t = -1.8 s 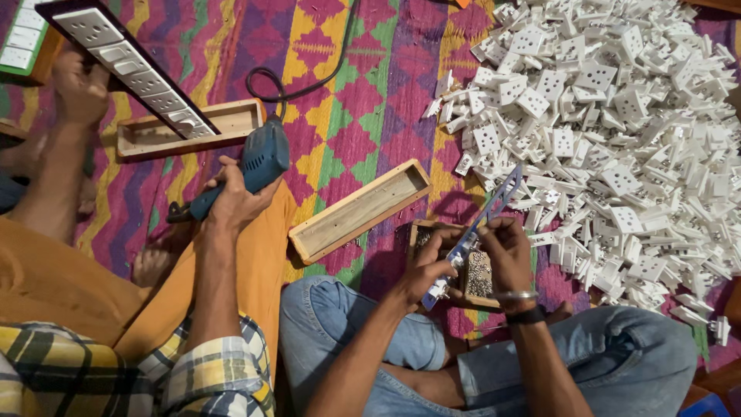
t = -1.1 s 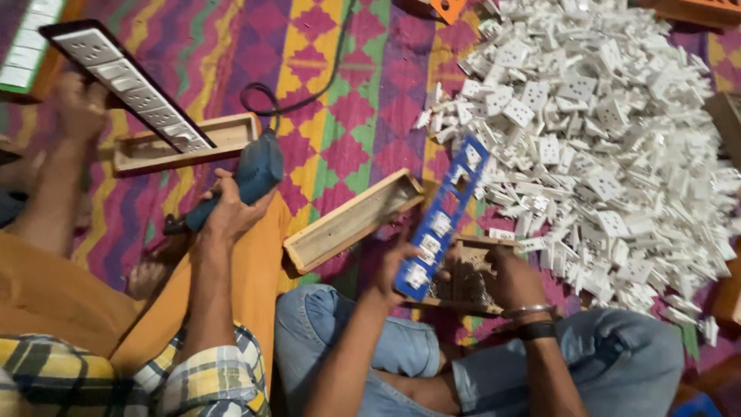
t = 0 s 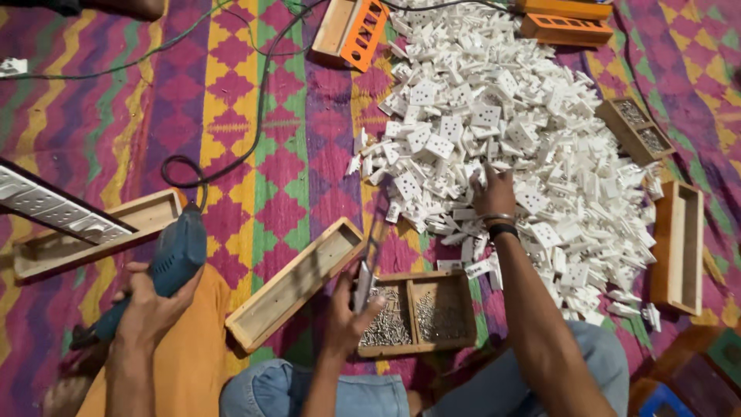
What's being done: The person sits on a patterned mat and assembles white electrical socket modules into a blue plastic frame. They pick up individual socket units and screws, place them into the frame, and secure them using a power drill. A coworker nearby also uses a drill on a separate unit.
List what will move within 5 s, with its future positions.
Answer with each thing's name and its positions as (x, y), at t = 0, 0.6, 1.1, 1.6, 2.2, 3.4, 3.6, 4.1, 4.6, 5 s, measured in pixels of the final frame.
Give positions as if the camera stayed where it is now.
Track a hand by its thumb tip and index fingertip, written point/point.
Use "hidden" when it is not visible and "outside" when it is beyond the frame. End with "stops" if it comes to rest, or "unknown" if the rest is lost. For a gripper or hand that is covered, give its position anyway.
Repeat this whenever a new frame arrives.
blue plastic switchboard frame: (370, 249) (384, 272) (389, 285) (383, 284) (385, 289) (385, 282) (373, 284) (384, 288) (400, 300) (401, 301)
white square socket module: hidden (426, 261) (401, 281) (394, 278) (397, 282) (393, 275) (379, 277) (392, 282) (410, 296) (412, 297)
left hand: (382, 301)/(362, 259) (381, 307)/(364, 260) (382, 317)/(368, 267) (379, 315)/(362, 268) (380, 322)/(368, 269) (386, 313)/(355, 268) (383, 320)/(347, 275) (372, 314)/(362, 273) (386, 329)/(384, 280) (389, 329)/(386, 284)
right hand: (477, 181)/(489, 170) (441, 269)/(442, 262) (410, 302)/(421, 301) (397, 332)/(394, 324) (415, 295)/(411, 291) (407, 314)/(413, 308) (400, 339)/(394, 320) (425, 302)/(423, 299) (415, 284)/(417, 280) (417, 280)/(434, 277)

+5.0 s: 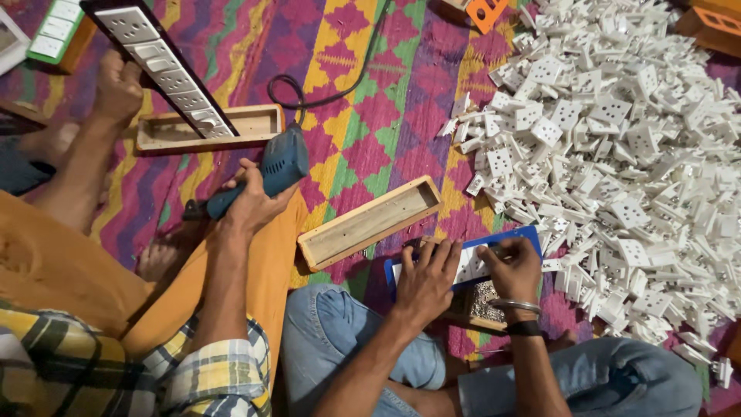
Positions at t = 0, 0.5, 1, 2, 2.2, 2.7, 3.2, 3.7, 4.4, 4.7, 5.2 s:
blue plastic switchboard frame: (463, 263) (450, 240) (475, 248) (428, 231) (430, 233) (429, 231) (446, 245) (451, 253) stops
white square socket module: (476, 262) (460, 234) (479, 246) (436, 214) (439, 214) (438, 214) (456, 228) (461, 237) stops
left hand: (447, 286)/(456, 241) (444, 275)/(435, 225) (456, 293)/(483, 250) (415, 244)/(435, 224) (413, 247)/(437, 230) (416, 246)/(438, 224) (430, 260)/(454, 250) (436, 273)/(446, 230) (427, 266)/(453, 261) (425, 266)/(455, 262) (423, 263)/(453, 254)
right hand: (482, 247)/(501, 248) (514, 238)/(530, 239) (519, 236)/(518, 228) (447, 291)/(445, 287) (453, 294)/(455, 289) (469, 310)/(483, 300) (480, 255)/(478, 252) (478, 248)/(473, 251) (475, 250)/(476, 246) (473, 250)/(482, 249) (469, 261)/(489, 232)

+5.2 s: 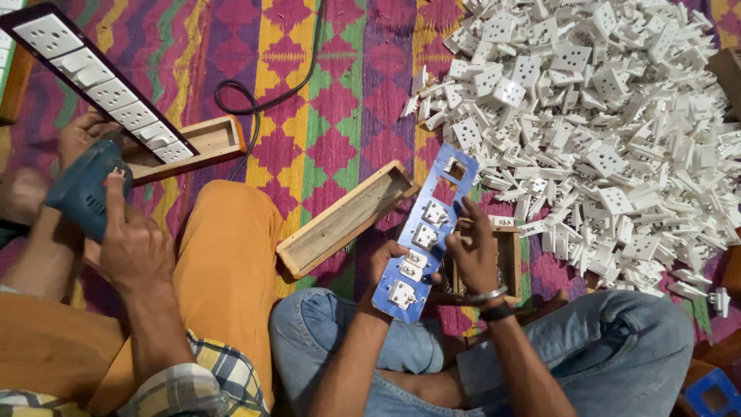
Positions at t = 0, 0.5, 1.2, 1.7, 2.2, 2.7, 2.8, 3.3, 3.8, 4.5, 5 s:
blue plastic switchboard frame: (426, 233) (423, 224) (417, 225) (419, 228) (421, 229) (410, 222) (413, 224) (408, 222) (411, 221) (440, 245) (439, 245)
white square socket module: (435, 214) (431, 203) (425, 204) (426, 208) (428, 208) (418, 203) (421, 207) (414, 206) (419, 205) (448, 237) (449, 234)
left hand: (403, 247)/(432, 233) (398, 240)/(426, 224) (396, 236)/(419, 206) (398, 240)/(420, 207) (400, 241)/(428, 211) (396, 243)/(400, 201) (398, 243)/(402, 201) (391, 242)/(399, 202) (399, 246)/(402, 203) (425, 270)/(440, 224) (426, 272)/(438, 226)
right hand: (449, 238)/(466, 206) (477, 224)/(467, 201) outside outside outside (512, 284)/(517, 274) (471, 266)/(472, 257) (463, 265)/(466, 263) (470, 266)/(471, 261) (459, 232)/(457, 226) (461, 228)/(465, 220)

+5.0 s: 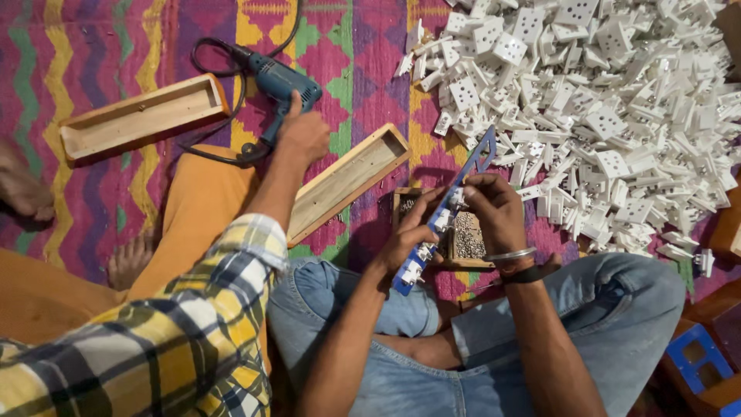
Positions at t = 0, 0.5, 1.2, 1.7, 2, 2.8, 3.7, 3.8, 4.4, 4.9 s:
blue plastic switchboard frame: (446, 211) (446, 216) (419, 174) (414, 175) (415, 177) (427, 183) (429, 190) (429, 192) (406, 180) (403, 177)
white square socket module: (456, 199) (453, 204) (423, 170) (421, 170) (423, 170) (437, 178) (433, 188) (432, 188) (416, 171) (412, 171)
narrow white switch module: hidden hidden hidden hidden hidden (487, 175) (456, 170) (455, 172) (430, 156) (427, 156)
left hand: (433, 239)/(444, 192) (437, 241)/(449, 192) (416, 212)/(381, 164) (409, 211)/(380, 167) (410, 211)/(382, 166) (417, 212)/(396, 165) (418, 225)/(402, 177) (417, 222)/(402, 176) (407, 205)/(382, 166) (401, 211)/(379, 164)
right hand: (469, 193)/(472, 184) (463, 190)/(479, 185) (495, 163)/(485, 166) (525, 144)/(529, 139) (530, 143)/(539, 131) (472, 188)/(498, 173) (461, 193)/(462, 178) (458, 195)/(460, 178) (500, 177)/(520, 157) (502, 154)/(520, 138)

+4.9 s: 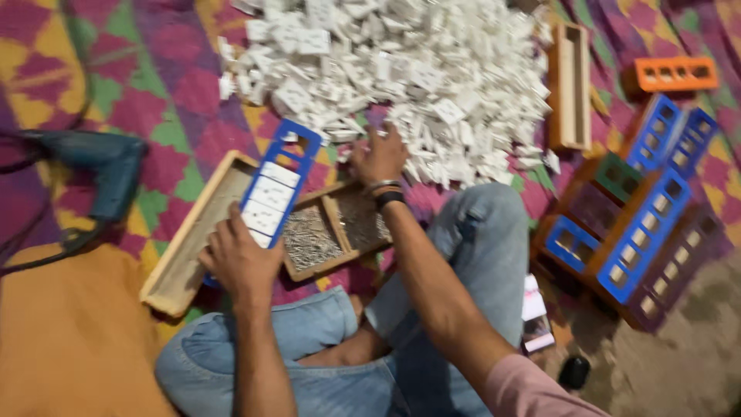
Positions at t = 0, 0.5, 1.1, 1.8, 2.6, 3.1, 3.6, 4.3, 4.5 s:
blue plastic switchboard frame: (265, 204) (272, 204) (272, 203) (287, 207) (288, 202) (288, 207) stops
white square socket module: (272, 195) (278, 196) (279, 193) (295, 197) (295, 194) (295, 196) (292, 197) (297, 200) (298, 199)
narrow white switch module: (280, 175) (286, 178) (287, 175) (309, 182) (306, 179) (306, 182) (303, 183) (308, 186) (309, 185)
small white rectangular module: hidden hidden (343, 149) (335, 170) (314, 168) (313, 171) (309, 172) (315, 176) (316, 176)
left hand: (279, 235)/(233, 202) (284, 237)/(238, 205) (284, 232)/(237, 202) (291, 237)/(250, 196) (296, 236)/(251, 196) (294, 236)/(252, 198) (293, 236)/(250, 200) (295, 240)/(254, 202) (295, 242)/(256, 202)
right hand: (358, 142)/(367, 122) (349, 149)/(364, 138) (349, 153)/(355, 144) (350, 180)/(350, 178) (327, 246)/(326, 234) (323, 250)/(320, 244) (324, 239)/(326, 236) (348, 192)/(343, 191) (350, 186)/(348, 184)

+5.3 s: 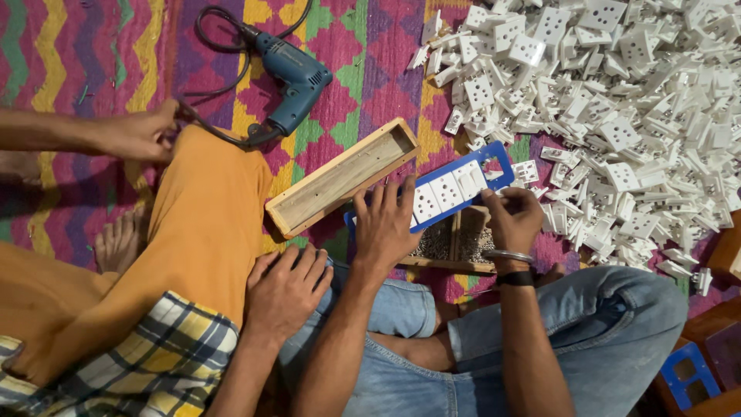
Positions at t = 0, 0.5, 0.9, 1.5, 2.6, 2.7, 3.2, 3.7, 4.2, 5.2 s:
blue plastic switchboard frame: (432, 197) (435, 200) (422, 209) (415, 206) (411, 208) (414, 208) (404, 197) (413, 210) (427, 221) (425, 224)
white square socket module: (446, 191) (448, 195) (435, 204) (427, 201) (428, 202) (430, 202) (417, 191) (430, 204) (446, 217) (442, 222)
narrow white switch module: (463, 183) (465, 187) (450, 193) (443, 190) (442, 190) (444, 190) (431, 179) (444, 194) (462, 211) (460, 218)
small white rectangular module: (476, 177) (479, 180) (464, 186) (456, 183) (454, 184) (457, 184) (444, 170) (457, 188) (475, 207) (473, 215)
left hand: (423, 226)/(409, 174) (422, 228)/(410, 179) (432, 227)/(420, 173) (422, 220)/(414, 171) (420, 226)/(416, 170) (425, 226)/(416, 171) (415, 211)/(400, 162) (419, 228)/(418, 174) (430, 238)/(442, 185) (434, 243)/(439, 188)
right hand: (490, 192)/(497, 192) (490, 192)/(494, 197) (479, 201)/(479, 207) (435, 242)/(432, 233) (454, 204)/(459, 206) (456, 202)/(464, 211) (426, 241)/(421, 230) (472, 205)/(470, 205) (481, 199)/(480, 191) (476, 206)/(498, 186)

